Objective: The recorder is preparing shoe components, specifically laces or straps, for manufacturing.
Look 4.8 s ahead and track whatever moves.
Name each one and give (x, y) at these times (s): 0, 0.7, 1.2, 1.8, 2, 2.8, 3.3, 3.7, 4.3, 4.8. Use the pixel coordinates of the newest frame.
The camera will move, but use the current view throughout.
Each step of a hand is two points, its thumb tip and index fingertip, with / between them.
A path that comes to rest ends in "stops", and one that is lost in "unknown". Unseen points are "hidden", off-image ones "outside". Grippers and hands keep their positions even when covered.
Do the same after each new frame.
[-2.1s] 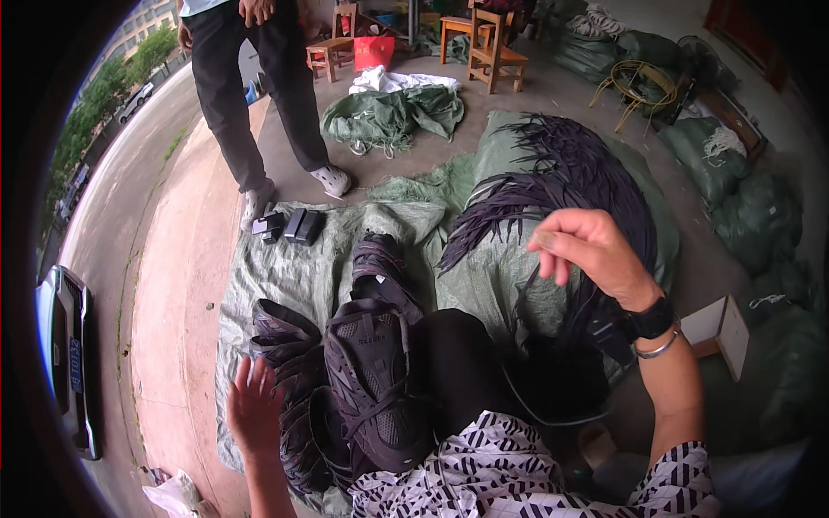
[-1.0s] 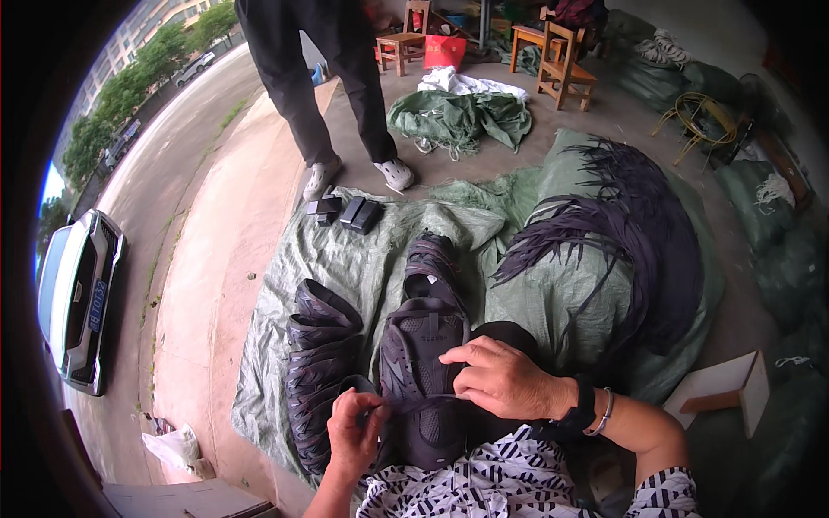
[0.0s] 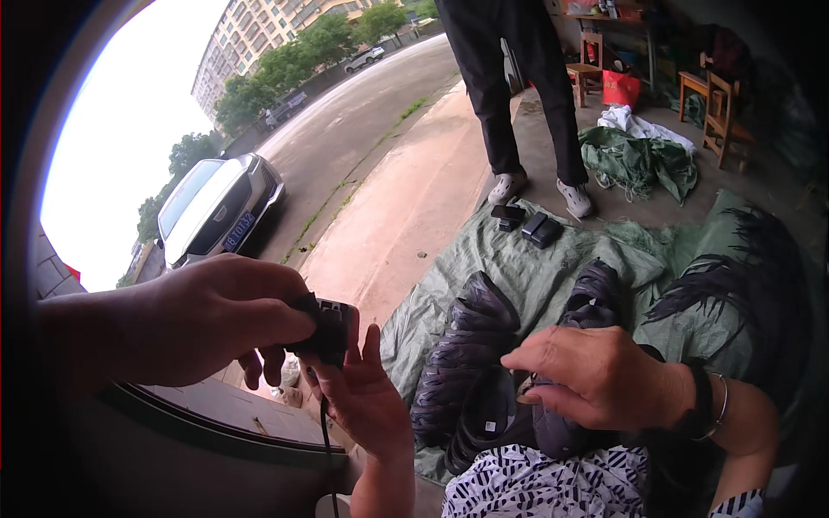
black wrist camera with strap: (324, 330) (487, 355) (519, 351) (534, 344) (535, 344) (534, 349) (528, 347) (524, 345) hidden hidden
left hand: (308, 372)/(302, 326) (470, 363)/(509, 354) (512, 357)/(498, 338) (509, 345)/(496, 316) (546, 368)/(503, 307) (526, 364)/(491, 330) (530, 380)/(538, 365) (528, 361)/(536, 346) (507, 346)/(516, 329) (515, 343)/(526, 323)
right hand: (535, 396)/(518, 359) (472, 343)/(480, 322) (513, 372)/(513, 349) (560, 358)/(564, 363) (562, 362)/(569, 367) (547, 341)/(556, 351) (526, 345)/(532, 343) (523, 353)/(516, 337) (510, 353)/(507, 341) (507, 347)/(513, 341)

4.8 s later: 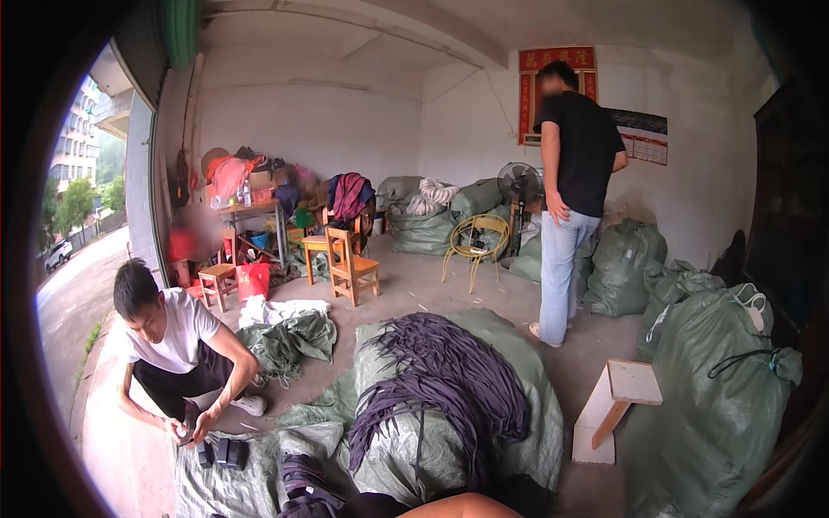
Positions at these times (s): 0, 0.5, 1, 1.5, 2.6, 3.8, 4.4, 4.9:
left hand: outside outside outside outside outside/(235, 510) (212, 488)/(213, 467) (237, 482)/(215, 460) (212, 475)/(214, 460)
right hand: outside outside outside outside outside (261, 516)/(255, 505) outside outside

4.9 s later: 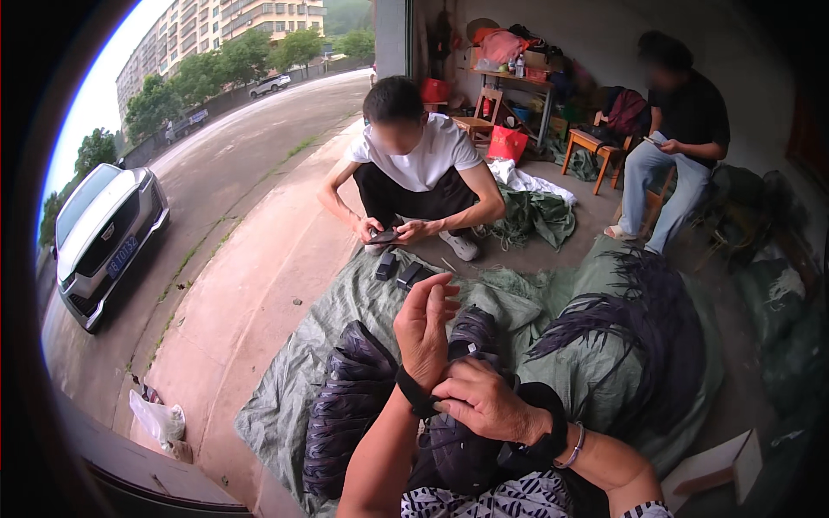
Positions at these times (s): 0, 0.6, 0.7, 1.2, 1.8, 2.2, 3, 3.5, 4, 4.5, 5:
black wrist camera with strap: (422, 399) (449, 406) (454, 405) (425, 402) (432, 449) (457, 479) (475, 488) (467, 489) hidden hidden hidden
left hand: (433, 288)/(443, 275) (394, 285)/(417, 261) (422, 284)/(438, 264) (410, 298)/(416, 285) (528, 442)/(546, 429) (553, 515)/(559, 505) outside outside outside outside outside
right hand: (441, 411)/(439, 399) (471, 365)/(448, 382) (470, 364)/(448, 380) (469, 374)/(445, 378) (544, 327)/(525, 335) (459, 447)/(449, 449) (480, 462)/(467, 455) (482, 467)/(467, 461) (482, 478)/(467, 472) (478, 485)/(468, 479) (483, 490)/(474, 489)

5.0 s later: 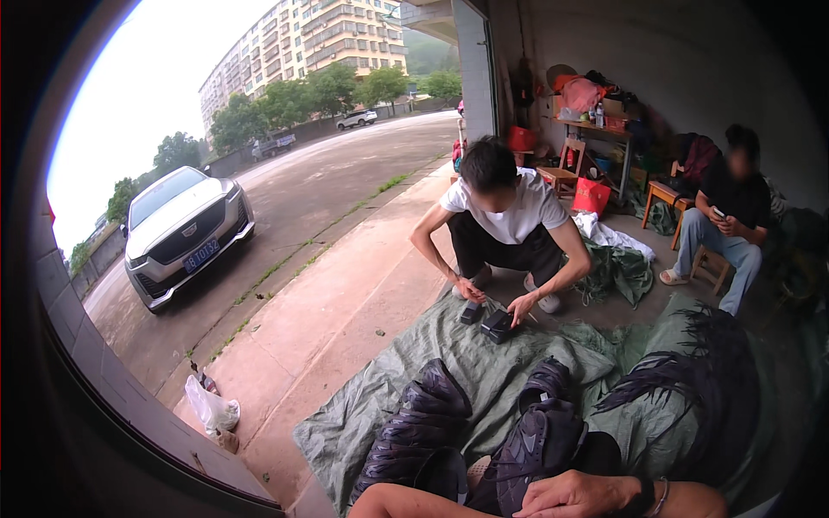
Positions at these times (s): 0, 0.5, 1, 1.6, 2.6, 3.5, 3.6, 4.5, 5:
dark purple shoelace: hidden hidden hidden hidden (550, 456) (577, 432) (580, 430) (558, 466) (582, 428)
left hand: outside outside (544, 365)/(557, 367) (517, 370)/(526, 368) (515, 469)/(521, 443) (410, 408)/(400, 418) (398, 395)/(392, 409) (354, 293)/(346, 267) (566, 356)/(570, 365)
right hand: (537, 517)/(528, 517) outside (540, 451)/(510, 468) (539, 454)/(513, 453) (573, 471)/(570, 455) (756, 386)/(748, 401) (760, 386)/(754, 398) (706, 363)/(702, 350) (602, 376)/(588, 378)

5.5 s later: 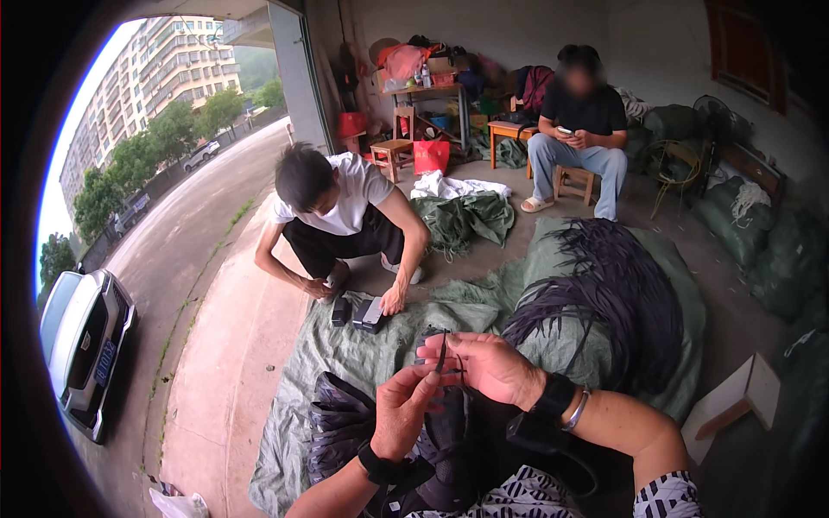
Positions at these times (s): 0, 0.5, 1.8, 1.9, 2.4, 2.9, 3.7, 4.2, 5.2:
dark purple mesh shoe upper: (453, 443) (453, 443) (400, 444) (399, 437) (385, 428) (378, 429) (379, 432) (380, 429) (382, 425)
dark purple shoelace: (438, 401) (439, 416) (374, 485) stops
left hand: (432, 374)/(441, 368) (427, 399)/(427, 380) outside outside outside outside unknown
right hand: (453, 338)/(430, 345) (455, 347)/(438, 358) (374, 362)/(377, 370) (374, 358)/(370, 365) (350, 359)/(339, 363) (338, 359)/(329, 360) (342, 365)/(332, 366) (344, 362)/(334, 363) (349, 358)/(338, 359)

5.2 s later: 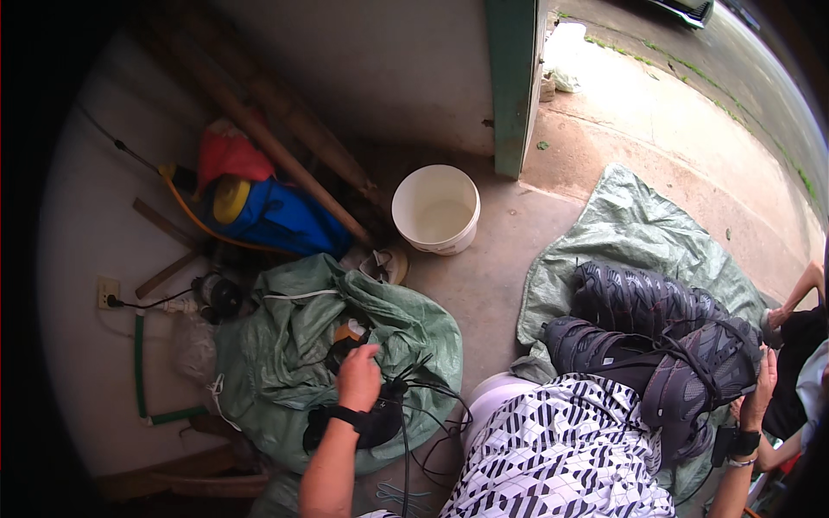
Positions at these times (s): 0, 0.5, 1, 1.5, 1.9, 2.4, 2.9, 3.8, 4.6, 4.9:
black pouch with cables: (367, 422) (365, 420) (361, 420) (359, 412) (388, 399) (385, 395) (333, 409) (328, 400) (336, 397) (337, 397)
left hand: (376, 366)/(379, 354) (368, 428)/(355, 398) (359, 432)/(344, 412) (352, 426)/(338, 422) (384, 415)/(365, 415) (377, 408)/(359, 408) (319, 422)/(312, 418) (308, 406)/(302, 402) (318, 404)/(313, 394) (317, 408)/(310, 390)

